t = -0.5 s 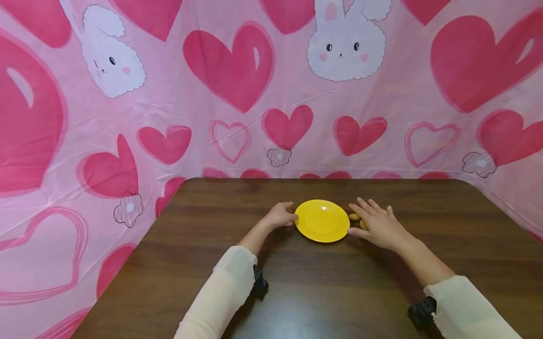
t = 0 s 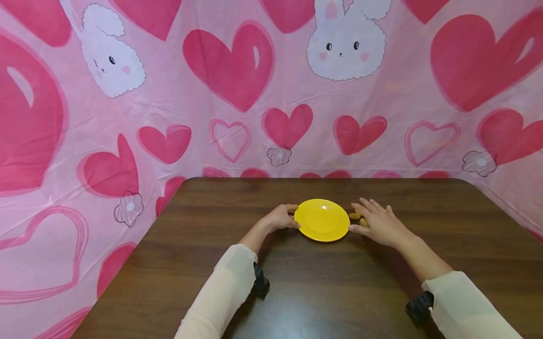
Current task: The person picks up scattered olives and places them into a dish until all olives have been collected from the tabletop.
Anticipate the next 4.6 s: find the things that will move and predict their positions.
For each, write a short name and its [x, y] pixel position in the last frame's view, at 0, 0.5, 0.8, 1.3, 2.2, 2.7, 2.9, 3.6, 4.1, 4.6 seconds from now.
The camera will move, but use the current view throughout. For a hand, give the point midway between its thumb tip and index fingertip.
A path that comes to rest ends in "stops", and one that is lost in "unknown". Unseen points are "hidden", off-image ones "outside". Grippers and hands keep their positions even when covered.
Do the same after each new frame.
yellow-green olive: hidden [369, 210] [369, 210] [369, 210] [369, 207] [362, 204] [359, 204] [345, 204] [336, 205] [326, 205]
right hand: [353, 217] [369, 207] [377, 207] [375, 210] [373, 210] [367, 208] [363, 207] [348, 207] [339, 207] [329, 208]

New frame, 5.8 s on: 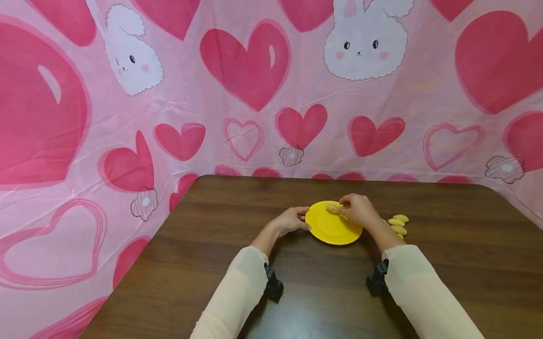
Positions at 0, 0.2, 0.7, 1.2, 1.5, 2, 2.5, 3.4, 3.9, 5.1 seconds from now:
yellow-green olive: [371, 214] [371, 214] [371, 214] [371, 214] [371, 214] [369, 214] [370, 213] [363, 209] [354, 210] [331, 211]
right hand: [341, 209] [346, 209] [361, 209] [371, 211] [373, 214] [374, 218] [375, 217] [367, 212] [358, 212] [333, 213]

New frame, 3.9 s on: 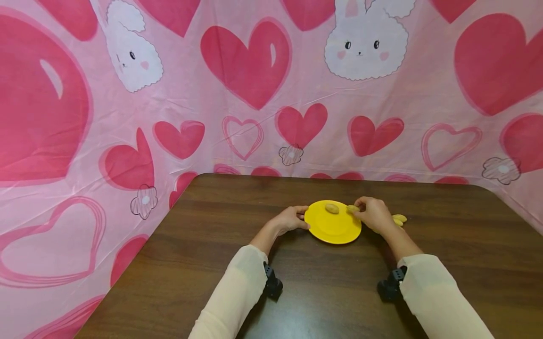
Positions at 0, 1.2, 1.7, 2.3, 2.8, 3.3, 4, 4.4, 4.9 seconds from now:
yellow-green olive: [353, 209] [330, 210] [320, 213] stops
right hand: [357, 211] [332, 212] [321, 214] [319, 216] [323, 215] [339, 208] [359, 210] [364, 215] [366, 220]

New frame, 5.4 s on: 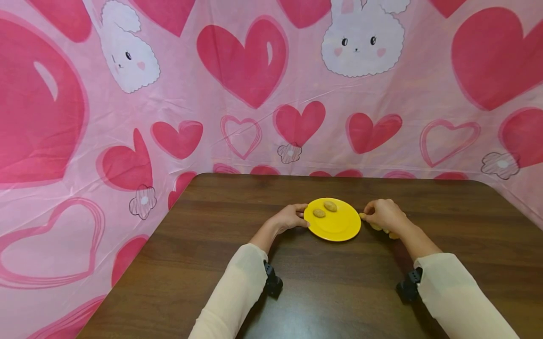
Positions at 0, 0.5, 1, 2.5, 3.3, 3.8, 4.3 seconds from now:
yellow-green olive: [364, 216] [365, 214] [362, 210] [336, 210] [331, 213] stops
right hand: [366, 218] [368, 215] [365, 212] [338, 213] [331, 214] [339, 211] [359, 209]

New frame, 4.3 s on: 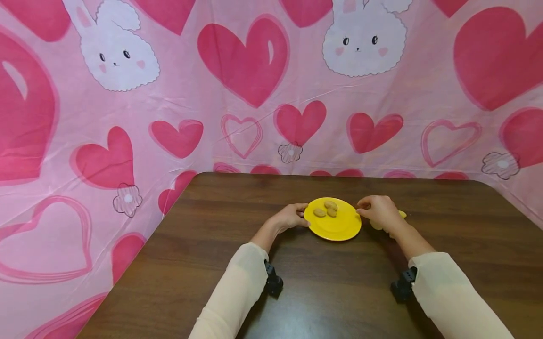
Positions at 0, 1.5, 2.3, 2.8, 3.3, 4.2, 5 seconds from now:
yellow-green olive: [402, 214] [402, 214] [398, 212] [396, 209] [388, 206] [366, 207] [348, 209]
right hand: [360, 210] [407, 216] [406, 217] [403, 212] [394, 210] [371, 210] [353, 211]

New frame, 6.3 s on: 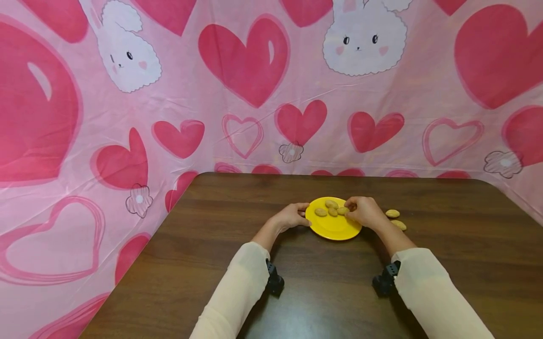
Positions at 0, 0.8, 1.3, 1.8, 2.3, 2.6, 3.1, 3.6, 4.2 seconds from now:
yellow-green olive: [393, 213] [393, 213] [393, 213] [393, 213] [392, 213] [391, 213] [391, 212] [391, 210] [379, 208]
right hand: [348, 213] [363, 202] [381, 203] [395, 205] [394, 213] [394, 214] [395, 214] [395, 213] [383, 210]

